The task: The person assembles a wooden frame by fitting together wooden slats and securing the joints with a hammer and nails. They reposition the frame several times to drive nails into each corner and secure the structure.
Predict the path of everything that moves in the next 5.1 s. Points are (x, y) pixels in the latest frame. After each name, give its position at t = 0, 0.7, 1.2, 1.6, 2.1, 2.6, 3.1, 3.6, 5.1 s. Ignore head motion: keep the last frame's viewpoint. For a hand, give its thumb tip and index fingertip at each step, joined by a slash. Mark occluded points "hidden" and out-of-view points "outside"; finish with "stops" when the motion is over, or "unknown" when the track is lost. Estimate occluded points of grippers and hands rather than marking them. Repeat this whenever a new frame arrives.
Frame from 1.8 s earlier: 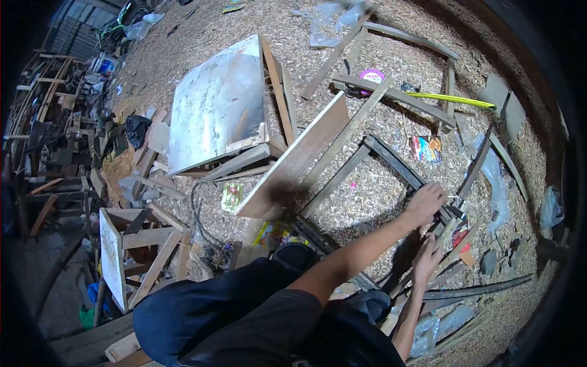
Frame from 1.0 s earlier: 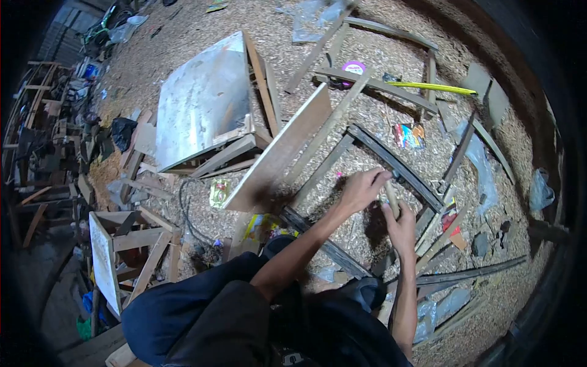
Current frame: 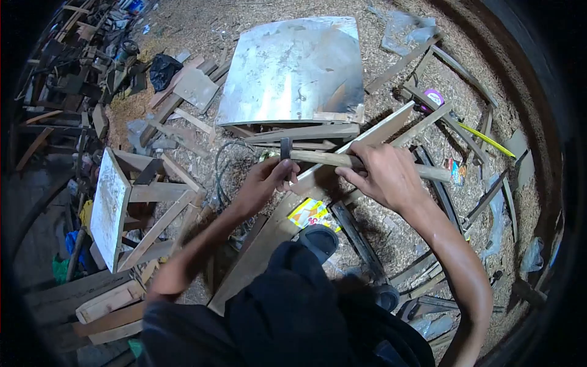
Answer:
hammer with wooden handle: (353, 162) (313, 141) (288, 133) (284, 139) (275, 94) (275, 89) (281, 103) (355, 132) (451, 260)
pale wooden slat: (194, 120) (195, 120) (201, 143) (252, 127) (250, 86) (253, 87) (256, 95) (243, 143) (446, 251)
pale wooden slat: hidden hidden hidden hidden hidden (236, 78) (209, 116) (305, 95) (437, 251)
left hand: (291, 164)/(298, 176) (213, 125)/(203, 134) (237, 176)/(255, 171) (269, 183)/(275, 187) (225, 89)/(219, 82) (227, 99)/(222, 108) (191, 127)/(215, 120) (274, 162)/(277, 139) (420, 265)/(426, 253)
right hand: (346, 170)/(361, 160) (306, 146)/(321, 137) (282, 145)/(306, 142) (265, 159)/(287, 146) (256, 110)/(281, 108) (255, 105)/(277, 104) (259, 112)/(279, 107) (333, 125)/(338, 123) (449, 255)/(452, 256)

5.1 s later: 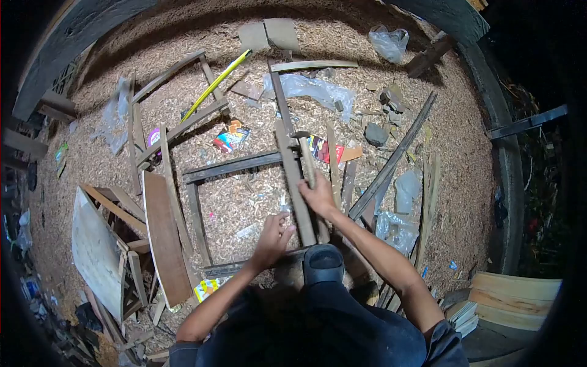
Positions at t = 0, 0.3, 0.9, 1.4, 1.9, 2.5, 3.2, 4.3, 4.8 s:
hammer with wooden handle: (311, 179) (345, 165) (314, 168) (314, 166) (302, 173) (307, 172) (314, 176) (311, 177) (336, 167)
dark wooden frame: (246, 213) (246, 213) (246, 213) (246, 213) (246, 213) (246, 213) (246, 213) (246, 213) (242, 186)
pale wooden slat: (295, 183) (336, 178) (329, 161) stops
pale wooden slat: (299, 188) (337, 171) stops
left hand: (288, 226)/(282, 212) (237, 208)/(232, 198) (267, 143)/(258, 159) (267, 144)/(259, 157) (269, 146)/(260, 157) (268, 145)/(260, 155) (278, 165)/(278, 151) (276, 165)/(283, 151) (237, 125)/(219, 117)
right hand: (301, 183)/(308, 175) (338, 165)/(347, 159) (316, 173)/(321, 171) (312, 172)/(316, 179) (302, 177)/(309, 184) (307, 173)/(311, 184) (304, 194)/(315, 191) (301, 193)/(313, 190) (327, 163)/(324, 178)

